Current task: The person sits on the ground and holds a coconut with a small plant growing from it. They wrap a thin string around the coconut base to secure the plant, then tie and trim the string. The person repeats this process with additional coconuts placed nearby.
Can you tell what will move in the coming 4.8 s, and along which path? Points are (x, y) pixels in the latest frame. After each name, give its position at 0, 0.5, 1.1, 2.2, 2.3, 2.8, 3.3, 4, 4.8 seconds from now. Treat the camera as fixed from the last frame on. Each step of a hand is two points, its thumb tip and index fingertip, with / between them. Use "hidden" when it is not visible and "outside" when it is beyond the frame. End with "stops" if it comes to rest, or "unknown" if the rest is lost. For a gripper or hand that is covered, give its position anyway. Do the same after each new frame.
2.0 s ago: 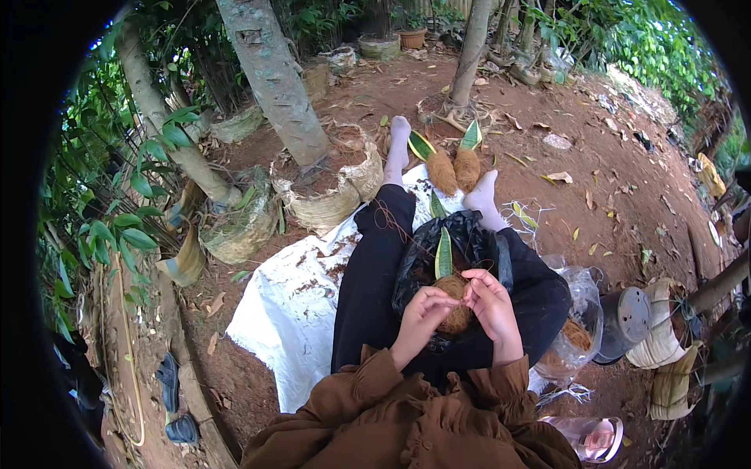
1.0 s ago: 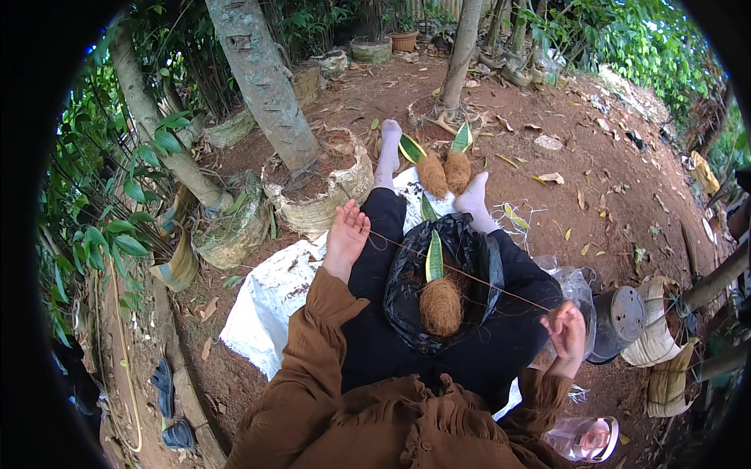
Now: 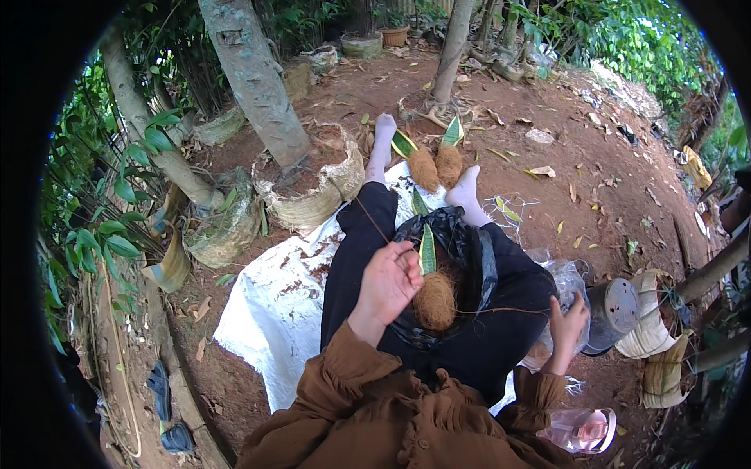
thin brown string: (499, 310) (516, 312) (505, 316) (511, 291) (510, 312) (520, 287) (505, 303) (502, 279) (520, 276)
left hand: (390, 244)/(406, 247) (472, 305)/(478, 323) (469, 318)/(473, 323) (413, 251)/(414, 244) (435, 252)/(433, 244) (433, 232)/(446, 227) (388, 230)/(397, 222) (428, 243)/(436, 233) (416, 244)/(424, 235)
right hand: (553, 302)/(575, 295) (473, 284)/(451, 284) (571, 281)/(559, 278) (613, 302)/(603, 293) (609, 307)/(596, 304) (609, 332)/(603, 335) (649, 353)/(659, 355) (553, 306)/(551, 302) (621, 296)/(639, 283)

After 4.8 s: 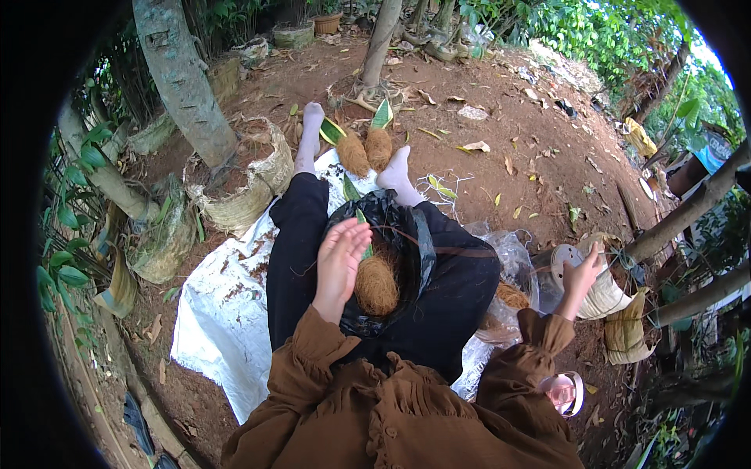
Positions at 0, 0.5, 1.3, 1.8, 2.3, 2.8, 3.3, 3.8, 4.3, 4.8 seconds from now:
coconut fiber ball with snake plant leaf: (375, 283) (375, 283) (375, 283) (374, 283) (373, 282) (367, 267) (362, 267) (379, 262) (376, 269) (380, 281)
thin brown string: (458, 251) (464, 272) (435, 290) (448, 294) (457, 297) (457, 297) (400, 249) (452, 302) (457, 304) (425, 282)
left hand: (347, 231)/(354, 221) (408, 266)/(425, 269) (405, 268)/(416, 266) (359, 255)/(354, 244) (361, 269)/(358, 275) (354, 259)/(368, 253) (356, 261)/(367, 250) (399, 281)/(354, 243) (388, 276)/(369, 244) (373, 276)/(386, 255)
right hand: (568, 261)/(585, 247) (414, 294)/(421, 260) (455, 268)/(458, 253) (392, 265)/(392, 270) (387, 274)/(384, 277) (395, 263)/(394, 267) (407, 253)/(402, 258) (381, 266)/(385, 266) (389, 273)/(387, 270) (419, 284)/(417, 286)

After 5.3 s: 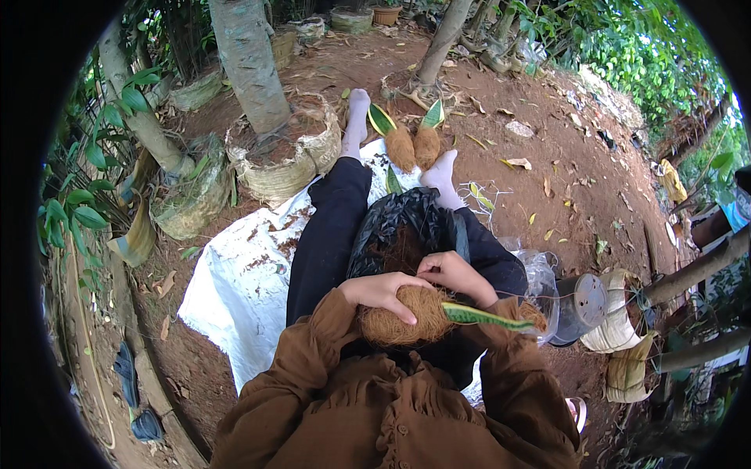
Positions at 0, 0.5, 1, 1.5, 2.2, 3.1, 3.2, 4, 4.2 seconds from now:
coconut fiber ball with snake plant leaf: (411, 317) (420, 298) (406, 264) (395, 265) (415, 279) (421, 282) (418, 281) (414, 278) (415, 276)
thin brown string: (499, 292) (505, 287) (447, 299) (499, 293) (467, 279) (464, 292) (500, 303) stops
left hand: (411, 327)/(436, 298) (420, 314)/(432, 271) (412, 273)/(406, 234) (400, 261)/(394, 237) (420, 291)/(416, 252) (426, 292)/(421, 254) (425, 289)/(418, 252) (421, 279)/(397, 243) (420, 276)/(402, 239)
right hand: (422, 281)/(422, 275) (440, 275)/(442, 275) (477, 328)/(468, 322) (595, 322)/(582, 335) (485, 260)/(501, 235) (479, 288)/(481, 285) (446, 291)/(456, 284) (444, 287)/(447, 285) (452, 287)/(453, 284)

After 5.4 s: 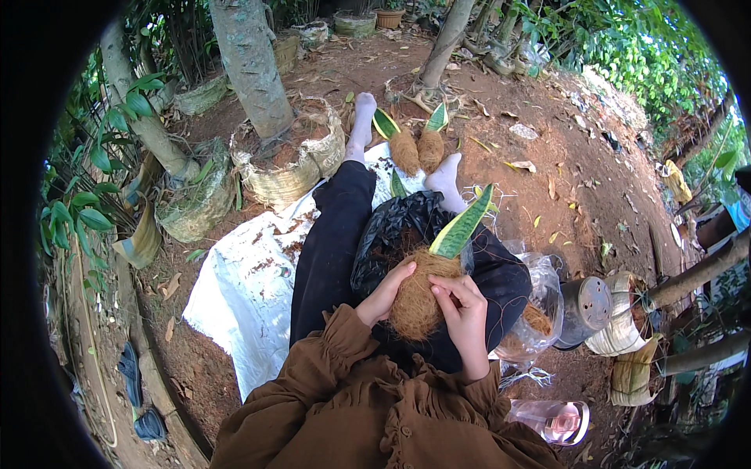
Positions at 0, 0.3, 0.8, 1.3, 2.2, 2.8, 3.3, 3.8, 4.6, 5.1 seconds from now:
coconut fiber ball with snake plant leaf: (422, 288) (417, 279) (413, 277) (422, 298) (422, 308) (415, 272) (406, 267) (408, 269) (426, 287) (426, 288)
thin brown string: (493, 305) (447, 299) (458, 302) (466, 292) (441, 273) (464, 317) (498, 301) (485, 295) (460, 293) (455, 293)
left hand: (411, 261)/(432, 264) (394, 251)/(422, 255) (390, 251)/(420, 252) (403, 269)/(434, 272) (442, 296)/(446, 257) (395, 246)/(420, 249) (384, 243)/(412, 242) (387, 246)/(416, 243) (421, 271)/(427, 254) (424, 273)/(421, 258)
right hand: (436, 290)/(436, 277) (453, 304)/(453, 295) (475, 313)/(475, 312) (467, 294)/(468, 294) (442, 279)/(449, 279) (487, 337)/(483, 338) (575, 343)/(576, 338) (540, 351)/(553, 313) (450, 295)/(458, 292) (450, 295)/(455, 291)

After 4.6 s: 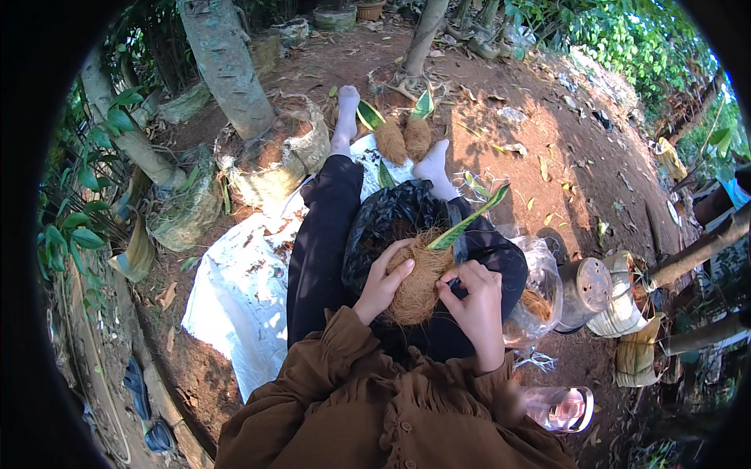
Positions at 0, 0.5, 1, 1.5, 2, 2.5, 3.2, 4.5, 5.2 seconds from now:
coconut fiber ball with snake plant leaf: (418, 278) (418, 279) (418, 282) (416, 282) (405, 272) (392, 258) (391, 261) (400, 268) (387, 257)
thin brown string: (452, 283) (447, 283) (457, 277) (448, 286) (443, 286) (431, 298) (485, 271) (485, 282) (429, 295)
left hand: (411, 262)/(416, 245) (415, 264)/(411, 249) (403, 256)/(423, 252) (395, 254)/(424, 253) (378, 249)/(409, 243) (367, 242)/(394, 233) (365, 241)/(393, 233) (376, 247)/(404, 243) (357, 242)/(386, 235)
right hand: (442, 285)/(450, 282) (443, 285)/(447, 280) (456, 276)/(460, 274) (445, 286)/(450, 284) (439, 288)/(447, 264) (437, 320)/(434, 315) (577, 276)/(569, 278) (600, 308)/(600, 309) (400, 306)/(421, 277)

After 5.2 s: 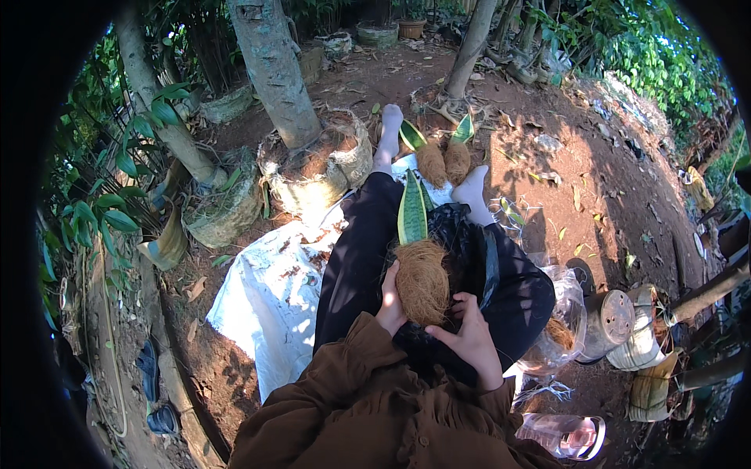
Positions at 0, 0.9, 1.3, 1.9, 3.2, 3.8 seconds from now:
coconut fiber ball with snake plant leaf: (422, 277) (447, 300) (450, 305) (450, 309) (428, 337) (457, 325)
thin brown string: (460, 317) (462, 314) (478, 313) (486, 309) (482, 302) (466, 316)
left hand: (395, 260)/(423, 255) (428, 275)/(454, 278) (434, 280)/(459, 280) (432, 283)/(458, 283) (449, 326)/(461, 312) (465, 317)/(475, 286)
right hand: (432, 325)/(455, 298) (457, 313)/(459, 311) (476, 319)/(482, 313) (496, 310)/(500, 313) (495, 296)/(500, 290) (465, 322)/(470, 320)

